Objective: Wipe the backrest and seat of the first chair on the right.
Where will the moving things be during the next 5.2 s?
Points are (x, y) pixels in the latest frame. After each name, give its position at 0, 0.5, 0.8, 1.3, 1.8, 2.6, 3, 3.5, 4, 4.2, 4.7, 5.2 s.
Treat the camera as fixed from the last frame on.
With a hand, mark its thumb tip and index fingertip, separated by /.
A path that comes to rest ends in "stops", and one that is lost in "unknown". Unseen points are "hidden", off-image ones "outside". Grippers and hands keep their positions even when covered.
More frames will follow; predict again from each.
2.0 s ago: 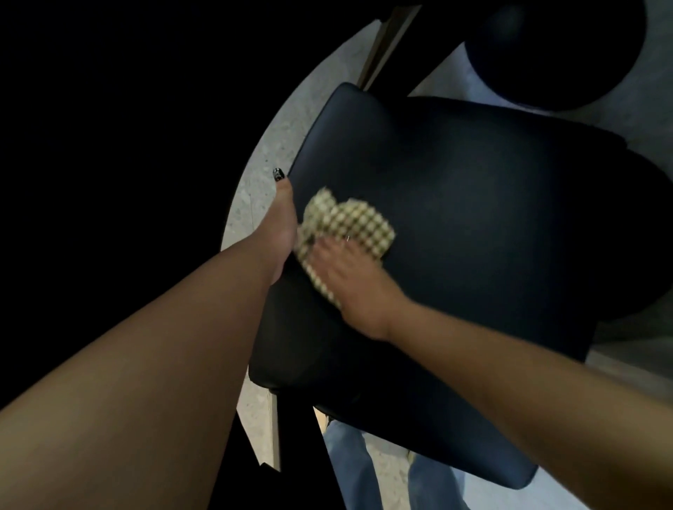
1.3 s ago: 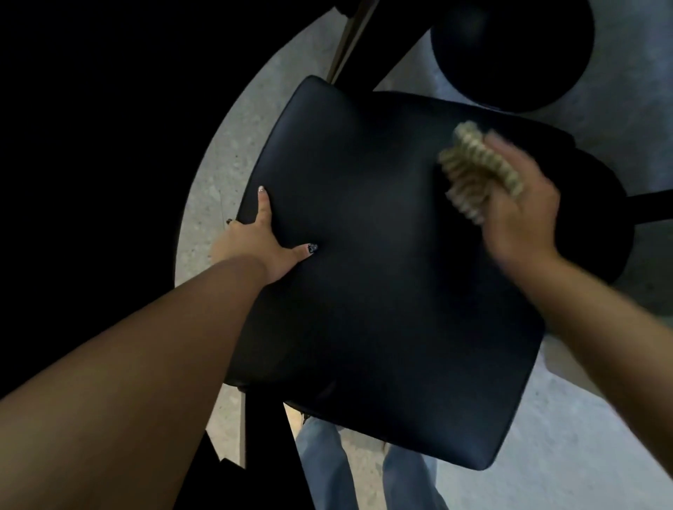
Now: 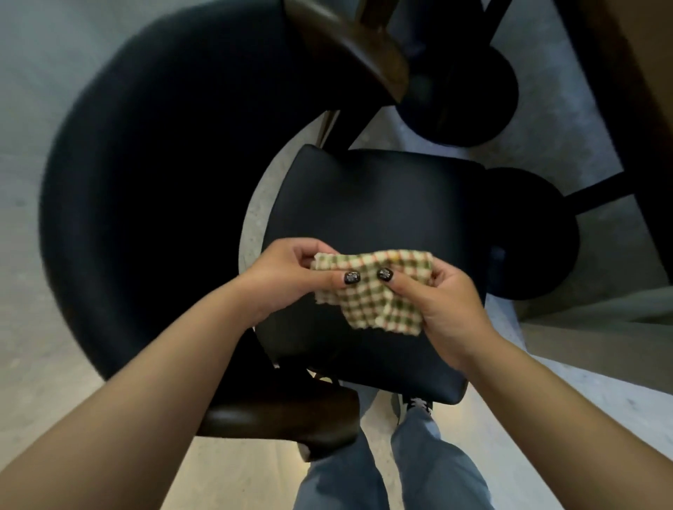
checkered cleaning cloth: (373, 289) (343, 283) (365, 275) (348, 288) (251, 318) (278, 246) (142, 254) (286, 218) (184, 173) (136, 172) (257, 169) (189, 123)
black padded chair with wooden arms: (294, 226) (294, 226) (294, 226) (294, 226) (199, 223) (228, 194) (217, 199) (229, 200) stops
left hand: (352, 282)/(348, 268) (327, 272)/(311, 251) (342, 283)/(334, 254) (289, 241)/(296, 208) (102, 271)/(183, 250) (124, 210)/(160, 212) (127, 212)/(195, 196) (161, 107)/(129, 18) (106, 61)/(129, 27) (91, 53)/(131, 27) (115, 67)/(130, 25) (113, 62)/(133, 28)
right hand: (386, 275)/(385, 261) (361, 283)/(364, 260) (390, 275)/(389, 252) (351, 296)/(346, 275) (245, 319)/(242, 345) (263, 256)/(277, 245) (95, 264)/(132, 226) (271, 218)/(279, 217) (157, 182)/(184, 153) (95, 198)/(101, 153) (235, 164)/(240, 173) (203, 118)/(190, 91)

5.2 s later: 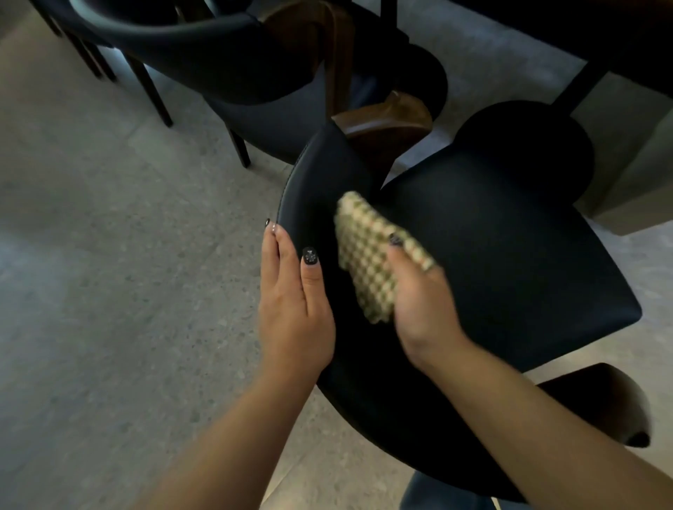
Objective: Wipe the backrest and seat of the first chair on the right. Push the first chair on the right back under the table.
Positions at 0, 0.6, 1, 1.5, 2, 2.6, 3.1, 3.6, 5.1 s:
checkered cleaning cloth: (373, 254) (354, 204) (394, 220) (373, 144) (333, 159) (325, 350) outside (476, 374) (560, 266)
black padded chair with wooden arms: (452, 289) (452, 289) (452, 289) (452, 289) (452, 289) (452, 289) (452, 289) (415, 282) (508, 226)
left hand: (306, 252)/(274, 221) (311, 254)/(273, 218) (325, 268)/(276, 218) (324, 270)/(276, 217) (295, 259)/(277, 224) (267, 252)/(284, 232) (394, 353)/(411, 280) (382, 291)/(374, 271) (466, 232)/(442, 227)
right hand: (379, 244)/(361, 232) (341, 212)/(347, 199) (419, 197)/(401, 197) (349, 131)/(358, 150) (318, 182)/(321, 177) (310, 393)/(315, 339) outside (418, 340)/(421, 351) (577, 258)/(569, 256)

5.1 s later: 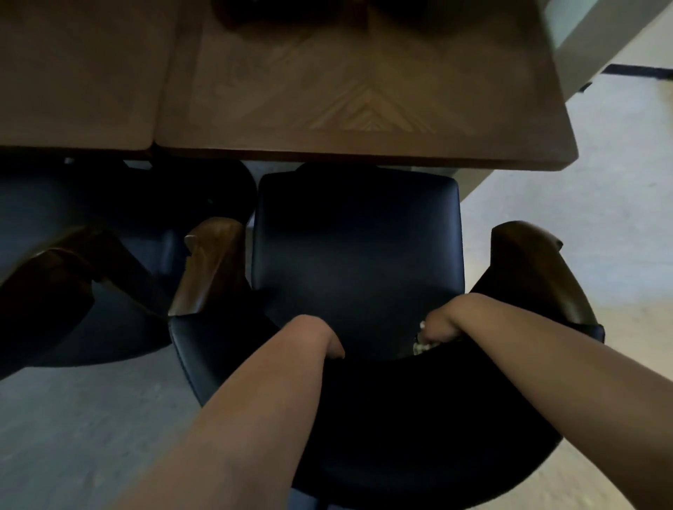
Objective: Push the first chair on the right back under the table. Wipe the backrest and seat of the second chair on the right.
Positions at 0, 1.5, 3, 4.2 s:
checkered cleaning cloth: (423, 343) (372, 331) hidden hidden
black padded chair with wooden arms: (368, 331) (357, 321) stops
left hand: (342, 364)/(320, 358) (271, 319)/(274, 281) unknown
right hand: (429, 335)/(423, 326) (378, 311)/(370, 325) unknown

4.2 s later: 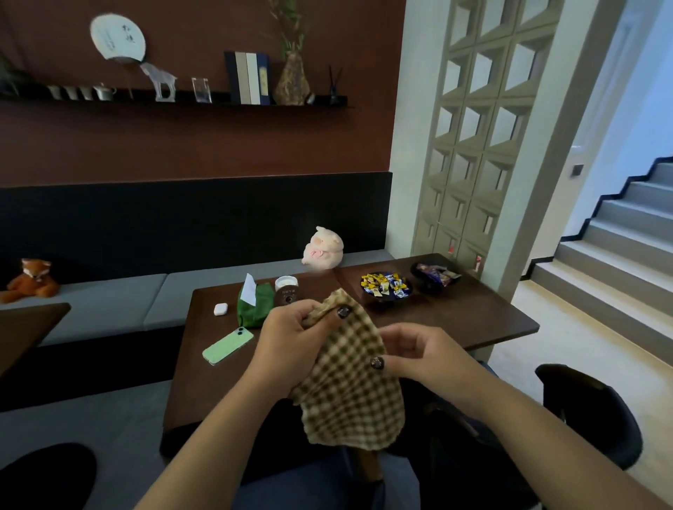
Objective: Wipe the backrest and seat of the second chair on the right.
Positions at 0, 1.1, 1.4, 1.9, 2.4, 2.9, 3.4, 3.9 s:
checkered cleaning cloth: (349, 376) (385, 362) (373, 353) (367, 362) (340, 335) (366, 355) (384, 320) (386, 291)
left hand: (341, 308)/(338, 326) (369, 321)/(366, 313) (382, 321)/(367, 313) (364, 309)/(364, 307) (323, 256)/(321, 262) (313, 295)/(341, 317) (361, 297)/(366, 277) (366, 265)/(365, 247)
right hand: (372, 365)/(365, 342) (402, 294)/(386, 299) (398, 308)/(399, 285) (383, 330)/(384, 292) (359, 381)/(358, 345) (374, 318)/(379, 284) (395, 313)/(388, 276) (401, 271)/(392, 237)

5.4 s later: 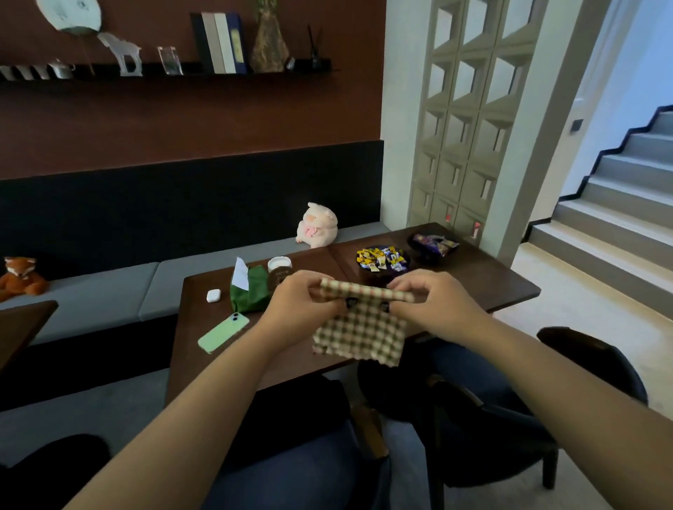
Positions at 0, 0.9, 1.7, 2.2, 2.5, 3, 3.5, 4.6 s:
checkered cleaning cloth: (363, 323) (370, 416) (382, 437) (347, 425) (360, 438) (378, 416) (379, 417) (369, 407)
left hand: (345, 306)/(340, 300) (343, 423)/(345, 420) (352, 422)/(374, 429) (326, 453)/(342, 452) (334, 445)/(347, 447) (364, 412)/(361, 422) (364, 407)/(358, 416) (373, 399)/(360, 405)
right hand: (387, 310)/(389, 303) (366, 443)/(367, 458) (372, 415)/(364, 424) (344, 427)/(362, 427) (358, 451)/(370, 460) (374, 427)/(367, 436) (377, 429)/(377, 436) (376, 406)/(365, 398)

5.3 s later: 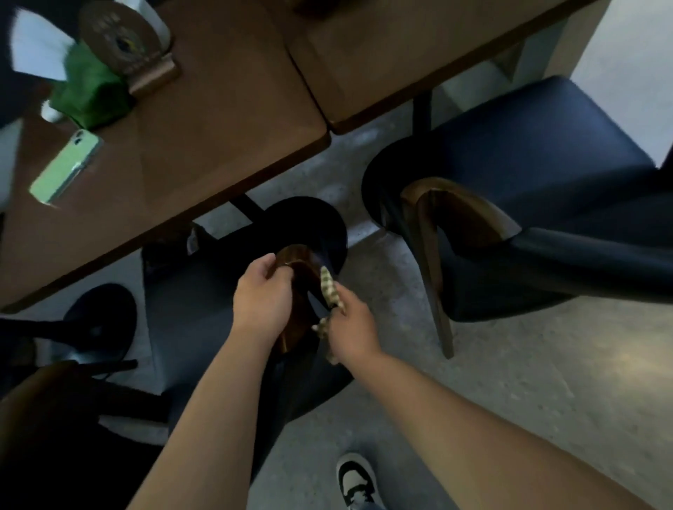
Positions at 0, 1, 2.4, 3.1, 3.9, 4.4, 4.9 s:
checkered cleaning cloth: (329, 300) (352, 325) (186, 428) (238, 433) (220, 432) outside outside
left hand: (284, 263)/(273, 247) (333, 363)/(320, 336) (265, 413)/(272, 405) outside outside outside outside
right hand: (333, 308)/(327, 277) (354, 307)/(340, 294) (181, 435)/(178, 421) (227, 453)/(244, 425) (231, 455)/(210, 408) (168, 500)/outside outside

